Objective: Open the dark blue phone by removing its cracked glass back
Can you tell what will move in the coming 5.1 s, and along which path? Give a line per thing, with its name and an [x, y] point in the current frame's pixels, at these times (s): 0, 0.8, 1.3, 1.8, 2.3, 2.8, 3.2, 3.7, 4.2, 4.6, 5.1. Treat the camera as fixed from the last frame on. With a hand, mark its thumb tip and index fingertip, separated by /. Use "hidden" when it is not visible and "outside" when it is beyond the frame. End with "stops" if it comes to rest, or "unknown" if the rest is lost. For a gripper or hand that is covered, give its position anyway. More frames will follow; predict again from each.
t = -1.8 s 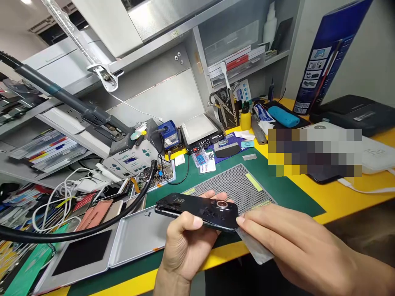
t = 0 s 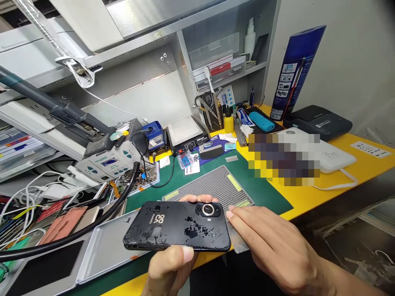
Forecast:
dark blue phone with cracked back: [178, 226] [171, 224] [176, 224] [178, 222] [180, 220] [181, 221] [181, 218] [182, 224] [189, 226] [189, 208] [196, 202]
thin clear plastic pry card: [242, 238] [258, 249] [259, 244] [260, 243] [261, 243] [262, 247] [262, 244] [265, 248] [268, 252] [253, 249] [252, 254]
left hand: [187, 250]/[194, 202] [189, 262]/[194, 193] [201, 256]/[199, 199] unknown
right hand: [247, 234]/[230, 217] [227, 227]/[232, 241] [230, 227]/[234, 239] [232, 224]/[236, 235] [234, 226]/[237, 234] [234, 226]/[243, 240] [233, 224]/[237, 237] [235, 230]/[241, 243] [237, 234]/[242, 247] [228, 231]/[237, 242] [225, 239]/[236, 252]

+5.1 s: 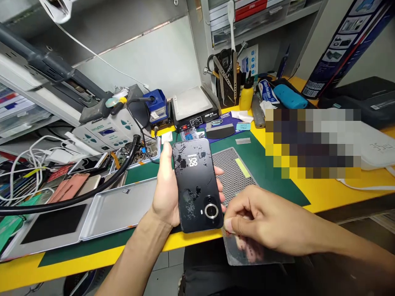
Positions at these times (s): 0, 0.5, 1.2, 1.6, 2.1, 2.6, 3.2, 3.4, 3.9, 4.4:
dark blue phone with cracked back: [197, 185] [203, 183] [203, 183] [205, 182] [204, 185] [205, 185] [204, 187] [205, 189] [204, 191] [201, 193]
thin clear plastic pry card: [255, 248] [258, 251] [254, 248] [251, 247] [250, 246] [251, 246] [250, 245] [250, 244] [249, 244] [246, 241]
left hand: [169, 144]/[221, 171] [185, 140]/[229, 177] [188, 140]/[230, 180] [189, 141]/[233, 170] [192, 141]/[236, 171] [193, 142]/[237, 175] [196, 144]/[232, 176] [197, 145]/[235, 170] [196, 145]/[235, 175] [193, 147]/[232, 175]
right hand: [225, 227]/[236, 242] [227, 234]/[235, 244] [223, 229]/[233, 244] [220, 228]/[232, 244] [220, 229]/[233, 243] [219, 228]/[233, 241] [218, 222]/[238, 243] [219, 221]/[239, 243] [218, 220]/[241, 241] [219, 212]/[225, 231]

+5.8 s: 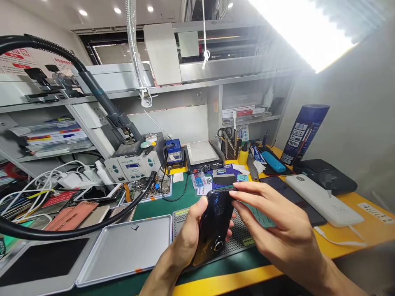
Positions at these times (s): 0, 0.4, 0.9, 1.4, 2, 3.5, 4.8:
dark blue phone with cracked back: [214, 224] [213, 226] [217, 220] [223, 212] [220, 220] [204, 208] [199, 201]
left hand: [201, 195]/[234, 214] [202, 195]/[233, 214] [204, 203]/[229, 222] [215, 203]/[231, 219] [230, 233]/[226, 205] [211, 206]/[208, 195] [209, 203]/[208, 199]
right hand: [241, 207]/[231, 196] [244, 209]/[233, 199] [242, 208]/[236, 201] [230, 216]/[245, 207] [228, 202]/[227, 194] [217, 239]/[200, 213] unknown

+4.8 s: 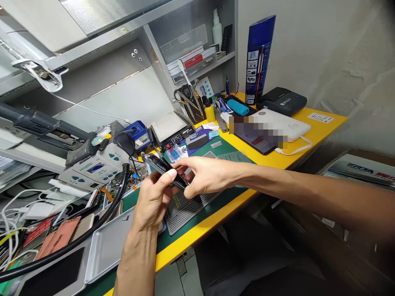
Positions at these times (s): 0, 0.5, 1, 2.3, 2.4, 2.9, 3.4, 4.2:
dark blue phone with cracked back: [167, 171] [168, 172] [168, 171] [173, 180] [173, 181] [170, 183] [170, 181] [168, 179]
left hand: [176, 169]/[177, 166] [176, 168]/[177, 166] [175, 168]/[178, 164] [178, 178]/[174, 167] [180, 182]/[174, 168] [184, 188]/[175, 169] [182, 185]/[173, 166] [175, 179]/[172, 166]

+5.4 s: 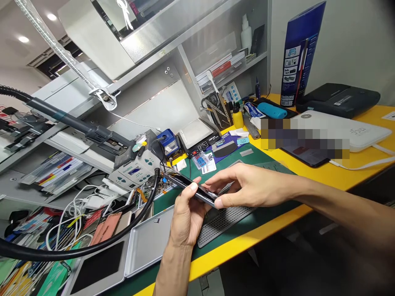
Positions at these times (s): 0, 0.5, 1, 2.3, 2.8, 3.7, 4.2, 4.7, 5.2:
dark blue phone with cracked back: [194, 189] [197, 190] [198, 189] [202, 185] [201, 188] [199, 188] [196, 193] [198, 192] [199, 191]
left hand: [194, 182]/[200, 179] [202, 187]/[197, 176] [201, 187]/[199, 176] [205, 179]/[209, 182] [204, 181]/[205, 181] [201, 186]/[204, 177] [205, 195]/[200, 175] [207, 194]/[201, 174] [203, 192]/[201, 176]
right hand: [219, 207]/[200, 194] [229, 203]/[205, 198] [230, 204]/[210, 199] [240, 203]/[220, 200] [239, 205]/[221, 201] [244, 208]/[228, 204] [245, 211]/[248, 213] [256, 211]/[247, 211] [257, 210]/[244, 215]

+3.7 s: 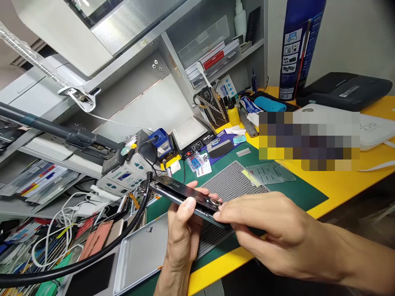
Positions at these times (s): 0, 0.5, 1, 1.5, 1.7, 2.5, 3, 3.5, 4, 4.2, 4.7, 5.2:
dark blue phone with cracked back: [188, 200] [185, 206] [187, 205] [188, 204] [186, 200] [180, 213] [180, 206] [178, 206] [183, 204] [179, 203] [174, 206] [175, 208]
left hand: [191, 197]/[196, 184] [194, 210]/[190, 183] [196, 209]/[191, 183] [193, 205]/[192, 184] [195, 201]/[188, 183] [206, 205]/[181, 188] [203, 199]/[181, 187] [196, 201]/[178, 190] [208, 204]/[182, 185] [213, 206]/[179, 182] [207, 205]/[185, 184] [210, 204]/[185, 184]
right hand: [239, 224]/[220, 222] [241, 225]/[243, 231] [253, 227]/[243, 229] [254, 225]/[239, 234] [249, 222]/[231, 219] [236, 215]/[228, 207] [232, 213]/[224, 208] [229, 214]/[222, 209] [231, 213]/[222, 210] [229, 216]/[218, 215] [231, 221]/[218, 219] [232, 221]/[220, 217]

